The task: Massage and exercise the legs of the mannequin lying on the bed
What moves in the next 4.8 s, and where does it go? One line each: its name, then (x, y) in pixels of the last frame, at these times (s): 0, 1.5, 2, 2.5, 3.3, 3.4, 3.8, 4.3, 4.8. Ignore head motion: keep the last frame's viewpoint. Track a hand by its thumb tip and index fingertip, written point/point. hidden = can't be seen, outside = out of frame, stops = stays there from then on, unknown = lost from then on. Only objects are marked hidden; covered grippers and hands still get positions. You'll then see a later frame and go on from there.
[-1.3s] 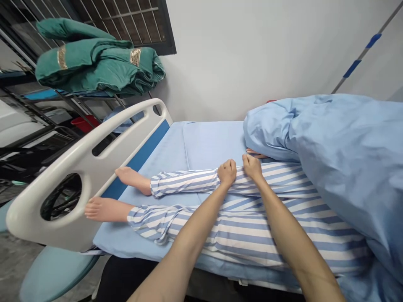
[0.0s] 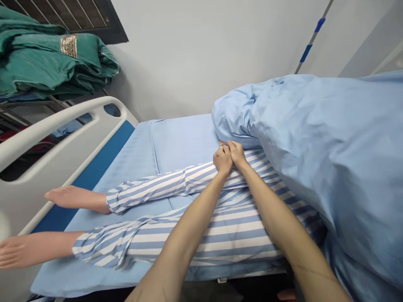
left hand: (224, 145)/(230, 150) (216, 146)/(217, 155) (116, 170)/(111, 182) (130, 178)/(137, 182) (132, 173)/(132, 180) (134, 173)/(134, 181) (138, 169)/(138, 177) (141, 171)/(149, 177) (146, 164)/(155, 171)

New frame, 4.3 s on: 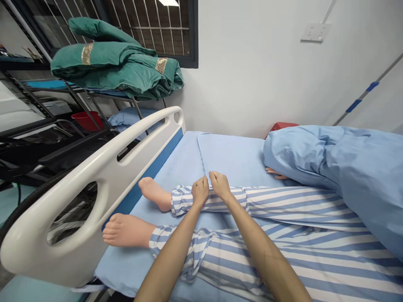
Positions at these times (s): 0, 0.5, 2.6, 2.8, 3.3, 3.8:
left hand: (205, 177)/(209, 185) (212, 173)/(216, 181) (237, 178)/(237, 181) (238, 176)/(240, 183) (250, 178)/(251, 182) (252, 176)/(254, 184)
right hand: (211, 173)/(211, 184) (219, 174)/(218, 184) (241, 171)/(238, 180) (244, 174)/(242, 181) (254, 171)/(247, 179) (261, 176)/(256, 181)

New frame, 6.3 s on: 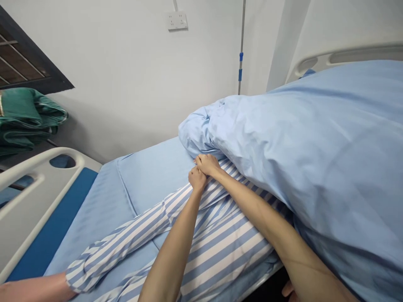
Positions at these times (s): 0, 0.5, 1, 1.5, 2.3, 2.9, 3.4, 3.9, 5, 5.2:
left hand: (199, 165)/(204, 170) (200, 159)/(205, 164) (204, 161)/(209, 167) (208, 157)/(215, 161) (162, 188)/(163, 202) unknown
right hand: (198, 159)/(197, 163) (205, 154)/(202, 162) (207, 153)/(206, 161) (212, 149)/(212, 156) (212, 154)/(214, 160) (199, 171)/(203, 174) outside outside outside outside

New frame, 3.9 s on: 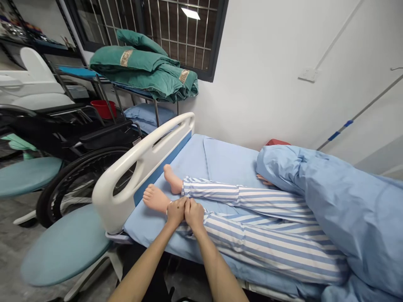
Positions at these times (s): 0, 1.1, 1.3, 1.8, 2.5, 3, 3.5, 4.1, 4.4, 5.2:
left hand: (185, 202)/(186, 205) (188, 202)/(190, 204) (187, 202)/(189, 205) (188, 204)/(190, 210) (196, 197)/(193, 206) (199, 199)/(198, 207) (198, 201)/(197, 210) (204, 196)/(200, 206) (203, 195)/(199, 203) (201, 209)/(198, 220)
right hand: (188, 201)/(186, 206) (195, 197)/(190, 202) (193, 198)/(189, 203) (205, 184)/(202, 196) (199, 199)/(194, 207) (203, 198)/(196, 205) (205, 198)/(201, 206) (208, 199)/(203, 205) stops

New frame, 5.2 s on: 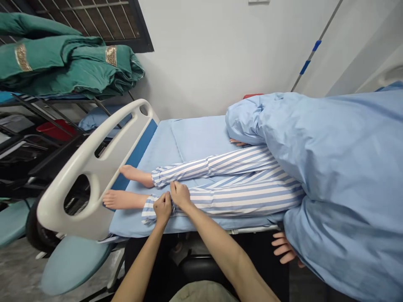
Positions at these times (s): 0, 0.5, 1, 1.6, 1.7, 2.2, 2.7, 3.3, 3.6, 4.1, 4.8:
left hand: (168, 194)/(168, 203) (167, 194)/(166, 204) (182, 185)/(183, 193) (186, 183)/(186, 193) (187, 182)/(187, 192) (192, 184)/(191, 193) (199, 183)/(198, 192) (206, 183)/(203, 192) (212, 183)/(212, 191) (214, 185)/(215, 192) (222, 181)/(222, 190)
right hand: (172, 183)/(171, 189) (179, 184)/(178, 193) (184, 182)/(183, 191) (189, 184)/(187, 192) (191, 183)/(189, 192) (194, 182)/(194, 190) (205, 180)/(202, 189) (209, 183)/(206, 190) (215, 180)/(213, 190) (218, 183)/(217, 192) (224, 181)/(222, 189)

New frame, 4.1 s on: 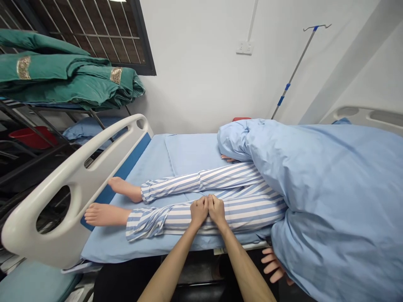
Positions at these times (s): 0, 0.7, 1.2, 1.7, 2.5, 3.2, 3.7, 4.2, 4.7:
left hand: (206, 199)/(207, 207) (213, 195)/(213, 204) (222, 193)/(221, 203) (223, 195)/(222, 205) (229, 195)/(230, 204) (233, 193)/(235, 202) (244, 192)/(244, 201) (241, 191)/(243, 200) (252, 189)/(253, 198)
right hand: (210, 196)/(209, 206) (215, 194)/(214, 203) (228, 195)/(223, 203) (227, 195)/(223, 202) (233, 193)/(231, 201) (238, 190)/(236, 199) (247, 189)/(245, 198) (245, 188)/(243, 194) (258, 187)/(255, 196)

